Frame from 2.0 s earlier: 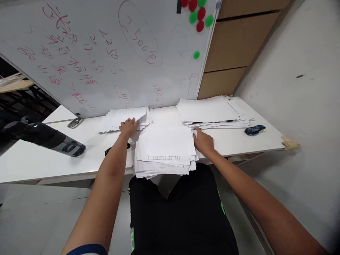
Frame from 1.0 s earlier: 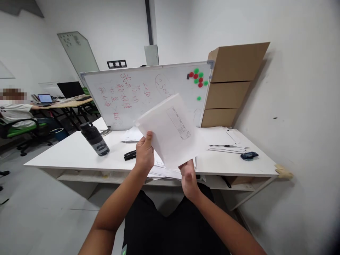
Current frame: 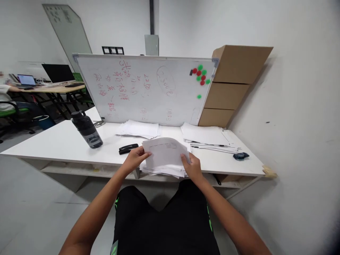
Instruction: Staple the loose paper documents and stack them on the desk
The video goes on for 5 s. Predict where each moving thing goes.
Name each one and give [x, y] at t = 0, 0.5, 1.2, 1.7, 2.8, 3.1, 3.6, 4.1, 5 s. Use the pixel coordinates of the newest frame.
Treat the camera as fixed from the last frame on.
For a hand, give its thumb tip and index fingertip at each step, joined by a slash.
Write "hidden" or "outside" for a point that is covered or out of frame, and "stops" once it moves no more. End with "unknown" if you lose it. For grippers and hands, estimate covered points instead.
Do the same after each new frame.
white paper document with a narrow printed table: [165, 154] [160, 157] [153, 153] stops
left hand: [149, 154]/[150, 151] [132, 151]/[129, 145] [129, 150]/[128, 146] [130, 150]/[128, 147] [131, 150]/[130, 147] [128, 144]/[130, 148] [139, 140]/[138, 139] [138, 135]/[137, 143] [141, 138]/[136, 148]
right hand: [180, 155]/[178, 155] [173, 159]/[174, 157] [162, 146]/[164, 150] [161, 145]/[162, 149] [160, 148]/[159, 146] [160, 146]/[160, 145] [160, 149]/[163, 142] [160, 150]/[163, 153] [160, 149]/[164, 153]

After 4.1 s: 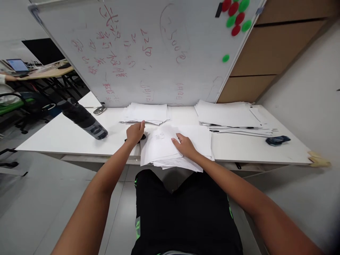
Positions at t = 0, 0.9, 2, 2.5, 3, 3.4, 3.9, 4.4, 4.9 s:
left hand: [144, 122]/[144, 130] [148, 125]/[144, 136] [150, 126]/[144, 136] [150, 127]/[145, 135] [151, 127]/[146, 135] [150, 127]/[146, 134] [151, 128]/[147, 132] [131, 118]/[136, 122] [138, 132]/[136, 138]
right hand: [173, 139]/[176, 143] [173, 138]/[178, 142] [173, 139]/[178, 143] [173, 139]/[179, 143] [173, 139]/[180, 143] [173, 139]/[179, 143] [173, 139]/[179, 143] [173, 139]/[176, 142] [177, 129]/[179, 132]

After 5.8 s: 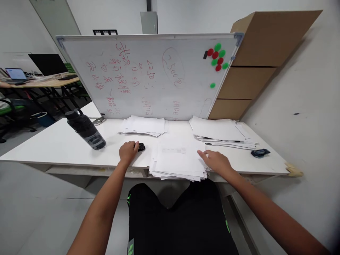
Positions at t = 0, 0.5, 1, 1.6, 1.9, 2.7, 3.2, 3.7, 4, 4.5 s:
black stapler: [139, 147] [148, 145] [178, 136] stops
left hand: [138, 143]/[136, 148] [138, 142]/[135, 148] [159, 131]/[155, 127] [162, 128]/[157, 127] [159, 127]/[158, 124] [161, 130]/[157, 127] [159, 129]/[157, 127] [164, 129]/[161, 125] stops
right hand: [200, 150]/[204, 155] [209, 149]/[210, 151] stops

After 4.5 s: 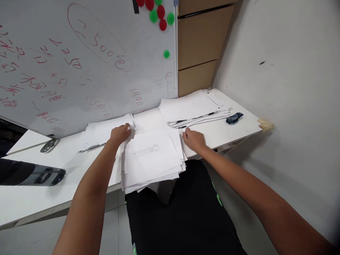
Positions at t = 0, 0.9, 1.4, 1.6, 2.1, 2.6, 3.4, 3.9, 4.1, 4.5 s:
black stapler: [98, 169] [98, 169] [98, 169] [98, 169] [98, 169] [98, 169] [98, 169] [83, 189] [74, 190] [75, 189]
white paper document with a large printed table: [108, 131] [118, 119] [131, 165] [135, 173] [139, 158] [140, 151] [149, 151] [144, 149] [132, 152] [136, 154]
left hand: [131, 130]/[128, 127] [114, 118]/[115, 121] [52, 210]/[61, 186] [88, 210]/[91, 191] [118, 176]/[116, 159] [122, 166]/[124, 158] [112, 165]/[112, 157] [106, 168]/[100, 164] stops

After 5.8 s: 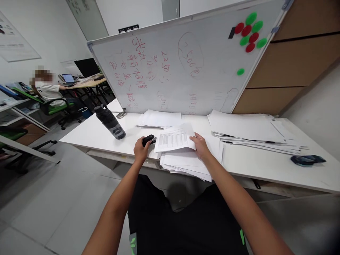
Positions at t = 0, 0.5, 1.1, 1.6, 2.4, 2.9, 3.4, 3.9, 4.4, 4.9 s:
white paper document with a large printed table: [175, 140] [175, 137] [171, 145] [172, 143] [171, 144] [178, 138] [187, 141] [187, 153] stops
left hand: [150, 141]/[146, 138] [149, 141]/[145, 138] [154, 144]/[152, 140] [162, 128]/[157, 126] [145, 136]/[148, 139] [146, 137]/[146, 143] [146, 137]/[148, 141] [146, 136]/[147, 141] [167, 127]/[167, 123] [180, 126]/[181, 124]
right hand: [190, 137]/[188, 134] [189, 137]/[188, 133] [181, 141]/[180, 137] [183, 139]/[181, 136] [182, 140]/[180, 140] [191, 134]/[190, 136] [204, 140]/[203, 141] [224, 143]/[228, 143] [225, 147]/[224, 147] [226, 146]/[224, 145]

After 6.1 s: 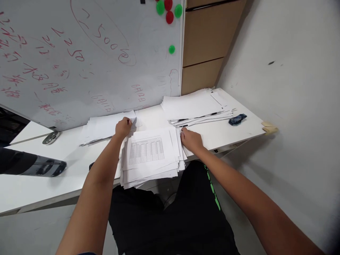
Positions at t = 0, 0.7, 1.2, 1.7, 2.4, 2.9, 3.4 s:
black stapler: [92, 166] [92, 166] [92, 166] [92, 166] [92, 166] [100, 173] [103, 168]
white paper document with lines of text: [109, 126] [147, 126] [147, 141] [151, 150] [143, 152] [149, 150] [134, 159]
left hand: [131, 122]/[130, 122] [108, 126]/[111, 127] [111, 151]/[121, 147] [131, 163]/[132, 149] [124, 167]/[129, 156] [110, 164]/[108, 156] [109, 167]/[105, 162]
right hand: [183, 134]/[182, 132] [185, 134]/[171, 130] [162, 146]/[161, 140] [166, 148]/[166, 137] [160, 152]/[159, 143] [165, 149]/[165, 142] [144, 153]/[143, 149]

